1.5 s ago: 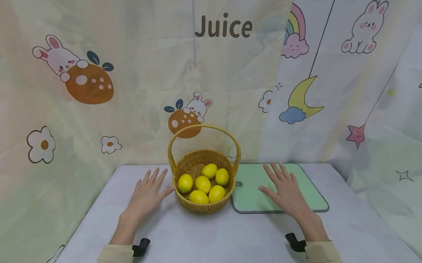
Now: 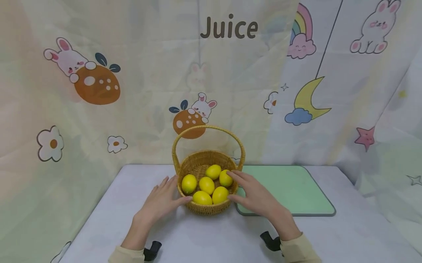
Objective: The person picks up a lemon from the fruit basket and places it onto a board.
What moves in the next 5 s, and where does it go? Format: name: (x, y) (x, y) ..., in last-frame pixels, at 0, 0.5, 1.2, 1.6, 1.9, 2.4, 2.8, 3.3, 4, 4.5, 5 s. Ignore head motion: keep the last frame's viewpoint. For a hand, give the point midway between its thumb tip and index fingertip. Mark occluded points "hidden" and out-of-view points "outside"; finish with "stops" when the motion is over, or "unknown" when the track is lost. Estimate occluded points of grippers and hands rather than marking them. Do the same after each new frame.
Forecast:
yellow lemon: (220, 195) (220, 195) (218, 195) (217, 194) (217, 194) (218, 194) (220, 188) (230, 172) (258, 155) (254, 160) (248, 168)
right hand: (229, 186) (218, 188) (214, 196) (215, 199) (214, 200) (218, 197) (221, 190) (231, 174) (260, 155) (255, 160) (249, 168)

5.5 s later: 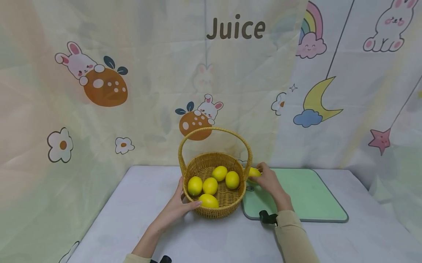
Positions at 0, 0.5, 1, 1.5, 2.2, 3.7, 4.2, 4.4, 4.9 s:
yellow lemon: (232, 180) (232, 180) (232, 180) (232, 180) (232, 180) (224, 182) stops
right hand: (255, 174) (258, 170) (262, 161) (261, 153) (238, 164) (227, 182) (223, 185) (223, 186) (224, 188)

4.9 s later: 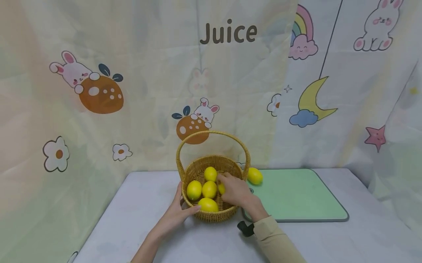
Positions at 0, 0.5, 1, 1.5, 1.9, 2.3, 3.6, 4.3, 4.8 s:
yellow lemon: (223, 188) (225, 179) (235, 168) (254, 160) (264, 160) (266, 162) (269, 176) (269, 179) (269, 179)
right hand: (223, 191) (225, 183) (234, 173) (252, 163) (262, 162) (265, 164) (270, 175) (275, 168) (268, 162)

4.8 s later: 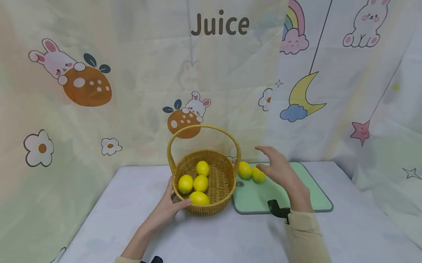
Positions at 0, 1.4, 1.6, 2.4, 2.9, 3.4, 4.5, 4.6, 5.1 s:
yellow lemon: (199, 199) (199, 199) (198, 198) (200, 195) (206, 187) (221, 180) (247, 179) stops
right hand: (258, 157) (198, 197) (197, 200) (199, 198) (205, 188) (220, 182) (246, 181) stops

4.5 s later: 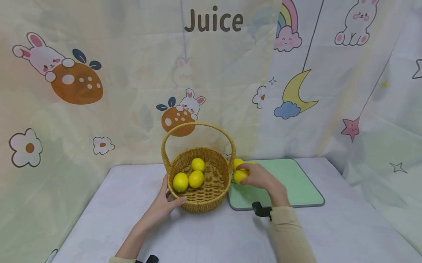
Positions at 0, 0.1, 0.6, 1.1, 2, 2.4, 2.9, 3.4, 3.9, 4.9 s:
yellow lemon: (196, 179) (196, 179) (196, 179) (196, 179) (196, 179) (196, 179) (194, 180) (194, 190) (196, 192) (238, 174)
right hand: (241, 178) (240, 178) (241, 178) (242, 176) (221, 177) (208, 182) (195, 185) (195, 191) (195, 195) (237, 178)

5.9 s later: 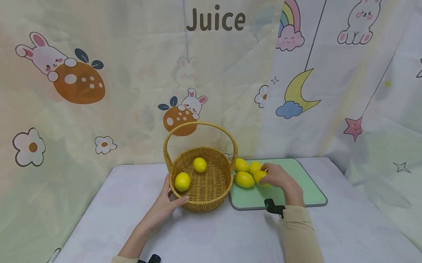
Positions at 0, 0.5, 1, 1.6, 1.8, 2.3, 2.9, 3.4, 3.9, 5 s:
yellow lemon: (200, 165) (200, 165) (200, 165) (200, 165) (200, 165) (200, 165) (200, 165) (199, 165) (198, 168) (202, 175)
right hand: (263, 178) (261, 179) (263, 177) (253, 169) (245, 169) (222, 170) (207, 165) (200, 164) (195, 170) (199, 180)

